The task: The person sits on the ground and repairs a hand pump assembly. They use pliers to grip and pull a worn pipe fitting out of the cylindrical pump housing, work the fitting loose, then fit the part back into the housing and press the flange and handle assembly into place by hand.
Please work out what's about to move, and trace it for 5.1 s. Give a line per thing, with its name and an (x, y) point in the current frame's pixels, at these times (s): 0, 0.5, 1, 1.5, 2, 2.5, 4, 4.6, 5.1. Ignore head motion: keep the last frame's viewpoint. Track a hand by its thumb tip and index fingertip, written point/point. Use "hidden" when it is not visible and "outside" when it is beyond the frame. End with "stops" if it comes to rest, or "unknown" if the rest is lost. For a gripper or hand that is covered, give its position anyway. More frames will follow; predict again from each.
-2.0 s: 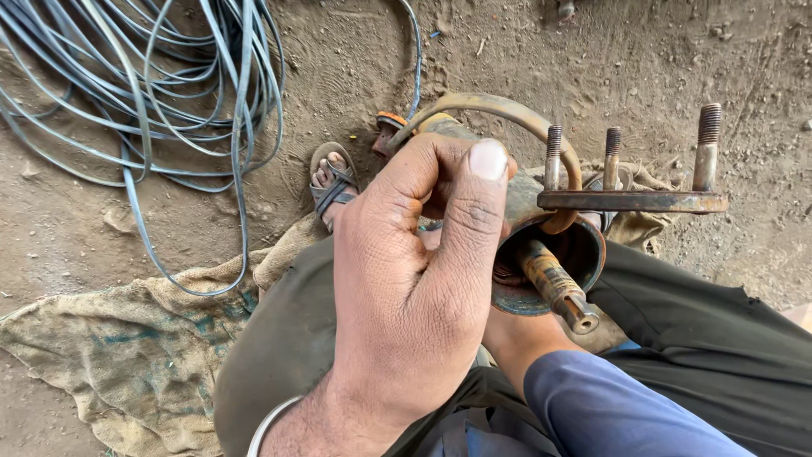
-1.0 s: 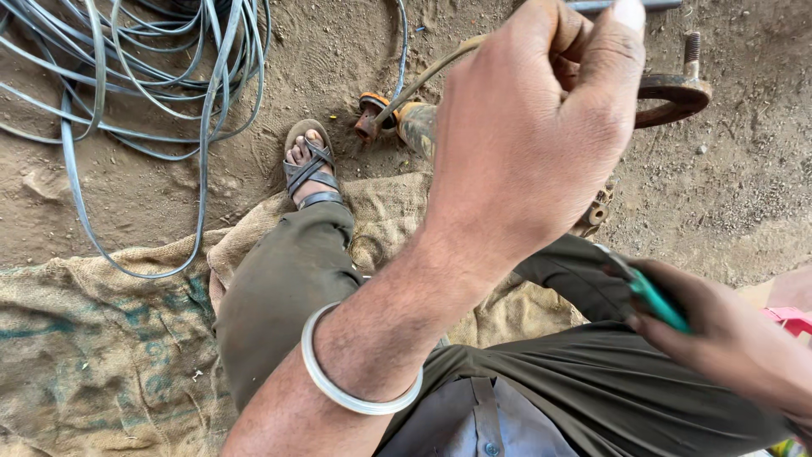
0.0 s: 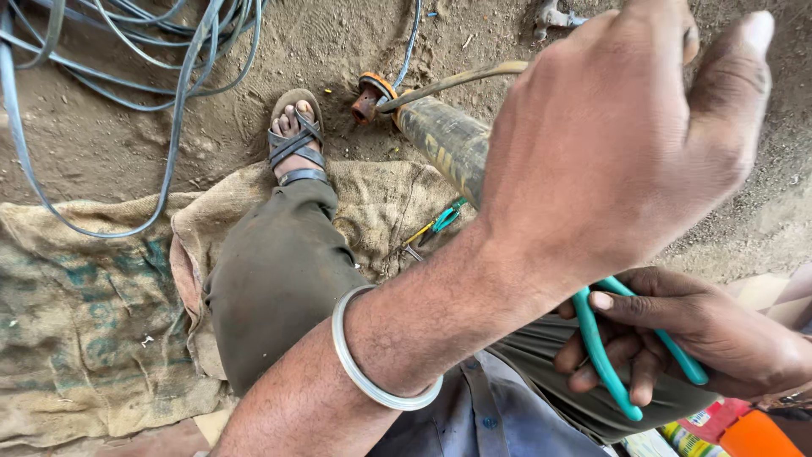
teal-handled cutting pliers: (615, 317) (628, 275) (626, 247) (645, 246) (645, 284) (653, 297) (610, 323) (590, 272) (571, 264)
left hand: (762, 22)/(675, 78) (625, 91)/(578, 137) (747, 61)/(701, 105) (767, 81)/(718, 117) (751, 112)/(709, 151) (731, 122)/(691, 144) (606, 360)/(611, 333) (562, 282)/(562, 280) (564, 279)/(553, 273)
right hand: (602, 294)/(571, 306) (635, 304)/(632, 300) (672, 278)/(679, 254) (649, 268)/(656, 240) (620, 249)/(615, 257) (610, 235)/(616, 276) (672, 345)/(704, 334) (622, 282)/(639, 264) (603, 279)/(618, 261)

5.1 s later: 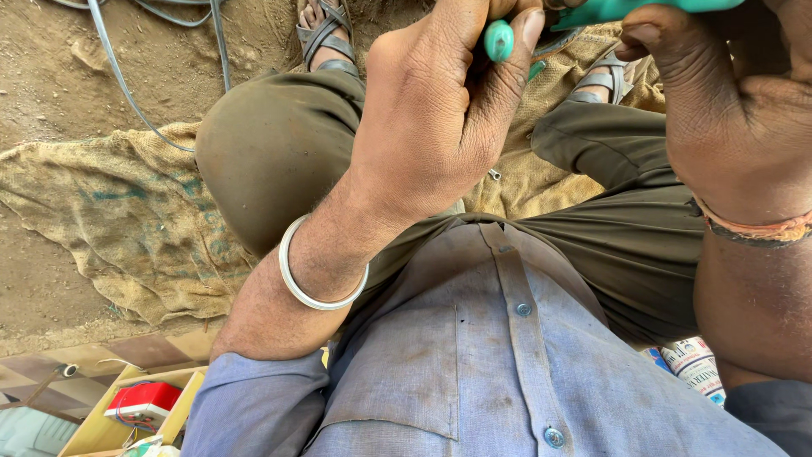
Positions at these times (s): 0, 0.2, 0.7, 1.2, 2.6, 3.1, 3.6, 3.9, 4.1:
teal-handled cutting pliers: (565, 18) (570, 20) (568, 32) (519, 58) (526, 52) (584, 57) (614, 197) (619, 218) (639, 286)
left hand: (536, 26)/(518, 20) (543, 42)/(530, 22) (540, 57)/(531, 39) (531, 54)/(520, 32) (525, 76)/(533, 56) (531, 83)/(537, 66) (591, 225)/(588, 113) (641, 260)/(667, 187) (636, 297)/(655, 224)
right hand: (637, 48)/(667, 12) (627, 57)/(658, 18) (614, 68)/(644, 32) (621, 69)/(652, 29) (609, 83)/(638, 39) (619, 113)/(648, 65) (697, 255)/(733, 210) (654, 297)/(716, 232) (639, 289)/(664, 231)

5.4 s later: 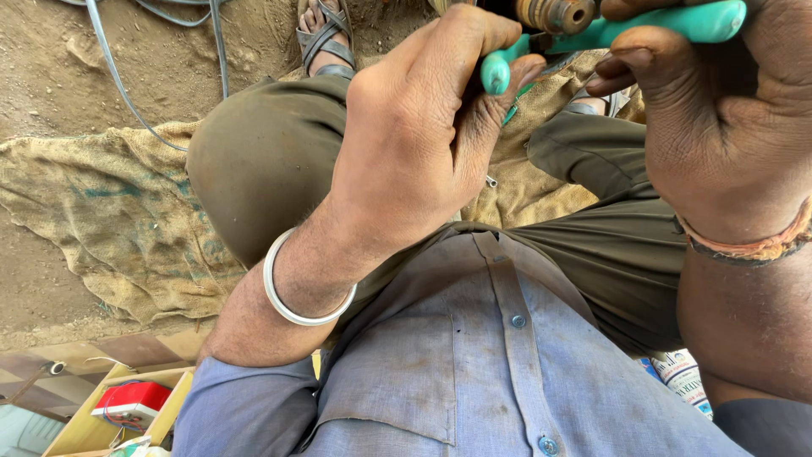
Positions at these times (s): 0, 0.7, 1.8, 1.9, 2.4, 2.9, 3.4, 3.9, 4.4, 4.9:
teal-handled cutting pliers: (558, 44) (504, 85) (530, 92) (531, 89) (559, 81) (688, 71) (584, 217) (589, 228) (563, 150) (674, 194)
left hand: (532, 71)/(504, 54) (520, 95)/(503, 72) (535, 144)/(516, 85) (534, 140)/(509, 79) (525, 89)/(517, 88) (554, 108)/(495, 87) (559, 223)/(583, 186) (524, 182)/(528, 120) (538, 189)/(526, 117) (615, 185)/(556, 201)
right hand: (626, 89)/(646, 50) (592, 138)/(624, 67) unknown

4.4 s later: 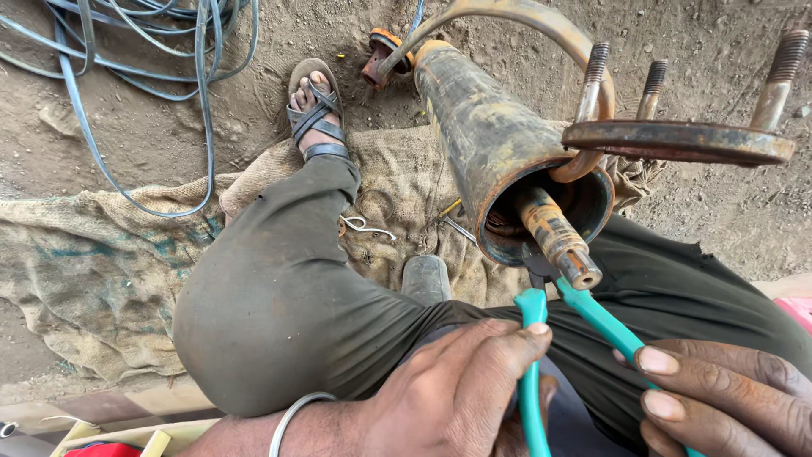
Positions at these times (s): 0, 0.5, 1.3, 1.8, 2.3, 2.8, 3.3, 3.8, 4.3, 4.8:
teal-handled cutting pliers: (561, 315) (657, 327) (774, 347) (696, 314) (707, 313) (718, 289) (708, 286) (715, 290) (709, 312) (720, 325)
left hand: (545, 393)/(535, 334) (620, 420)/(562, 406) (602, 437)/(583, 394) (278, 351)/(268, 232) unknown
right hand: (651, 401)/(672, 373) (791, 355)/(735, 323) (735, 349)/(730, 334) (667, 304)/(681, 318) (657, 289)/(692, 308) (656, 271)/(708, 298) (652, 265)/(685, 289) (654, 276)/(694, 296) (649, 275)/(692, 311) (634, 284)/(684, 319)

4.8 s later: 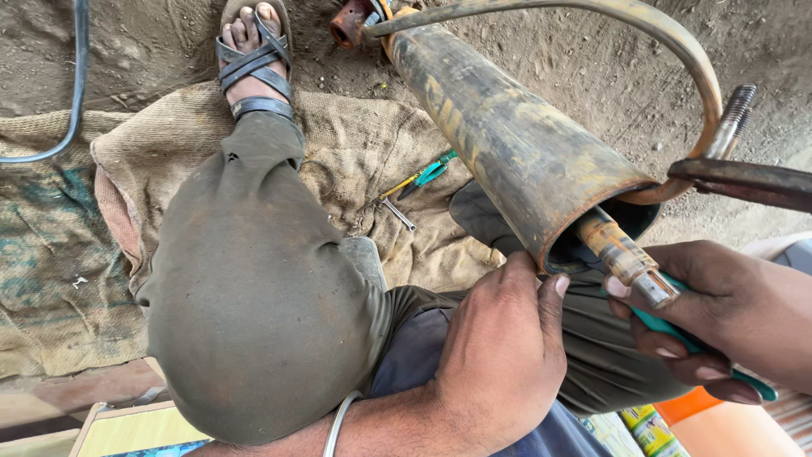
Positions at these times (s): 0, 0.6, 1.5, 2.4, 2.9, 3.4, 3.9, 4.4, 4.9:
teal-handled cutting pliers: (670, 324) (664, 339) (439, 323) (422, 321) (399, 334) (400, 334) (410, 356) (418, 361) (429, 350)
teal-handled long-nose pliers: (428, 175) (428, 175) (428, 175) (493, 297) (550, 401) (674, 348) (658, 287) (648, 263) (654, 264)
left hand: (563, 280)/(541, 286) (561, 291)/(545, 290) (501, 400)/(486, 380) (505, 394)/(486, 358) (487, 396)/(468, 366) (490, 402)/(466, 379) (486, 412)/(465, 386) (483, 384)/(489, 308) (495, 375)/(520, 277)
right hand: (605, 287)/(637, 317) (632, 343)/(627, 346) (451, 196)/(434, 178) (549, 214)/(537, 200) (559, 440)/(535, 401) (647, 363)/(649, 321) (660, 304)/(650, 265) (661, 282)/(643, 249) (638, 291)/(630, 276)

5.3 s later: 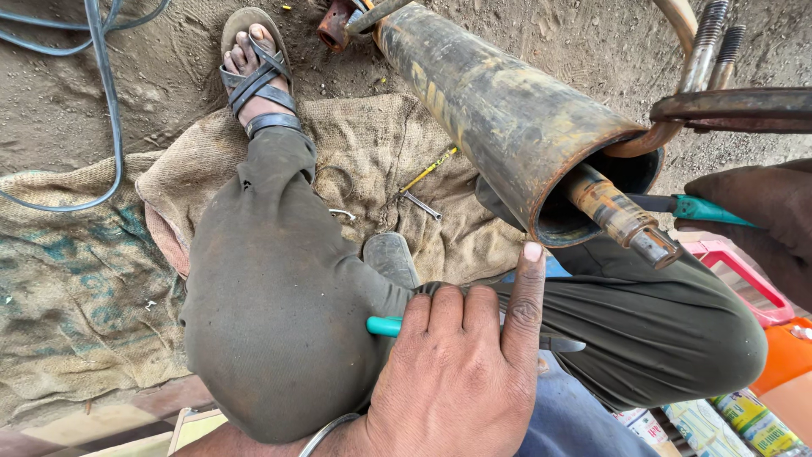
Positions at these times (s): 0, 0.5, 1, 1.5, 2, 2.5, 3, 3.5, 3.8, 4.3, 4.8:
teal-handled cutting pliers: (438, 330) (438, 326) (432, 327) (441, 326) (454, 330) (439, 310) (437, 303) (445, 300) (450, 304) (447, 324) (440, 305)
teal-handled long-nose pliers: (689, 208) (677, 208) (678, 205) (671, 212) (676, 231) (667, 241) (671, 247) (688, 301) (691, 310) (528, 269) (508, 271)
left hand: (515, 349)/(523, 245) (509, 352)/(526, 248) (509, 351)/(526, 249) (509, 353)/(526, 250) (519, 351)/(544, 255) (487, 309)/(560, 235) (481, 306)/(563, 237) (490, 300)/(540, 235) (496, 309)/(558, 231) (493, 346)/(504, 278) (494, 349)/(482, 303)
right hand: (682, 239)/(668, 222) (673, 231)/(655, 206) (678, 235)/(659, 206) (662, 240)/(648, 216) (668, 268)/(653, 258) (651, 271)/(631, 263) (659, 268)/(648, 249) (672, 313)/(667, 277) (665, 319)/(662, 293) (553, 277)/(546, 268) (532, 284)/(518, 266)

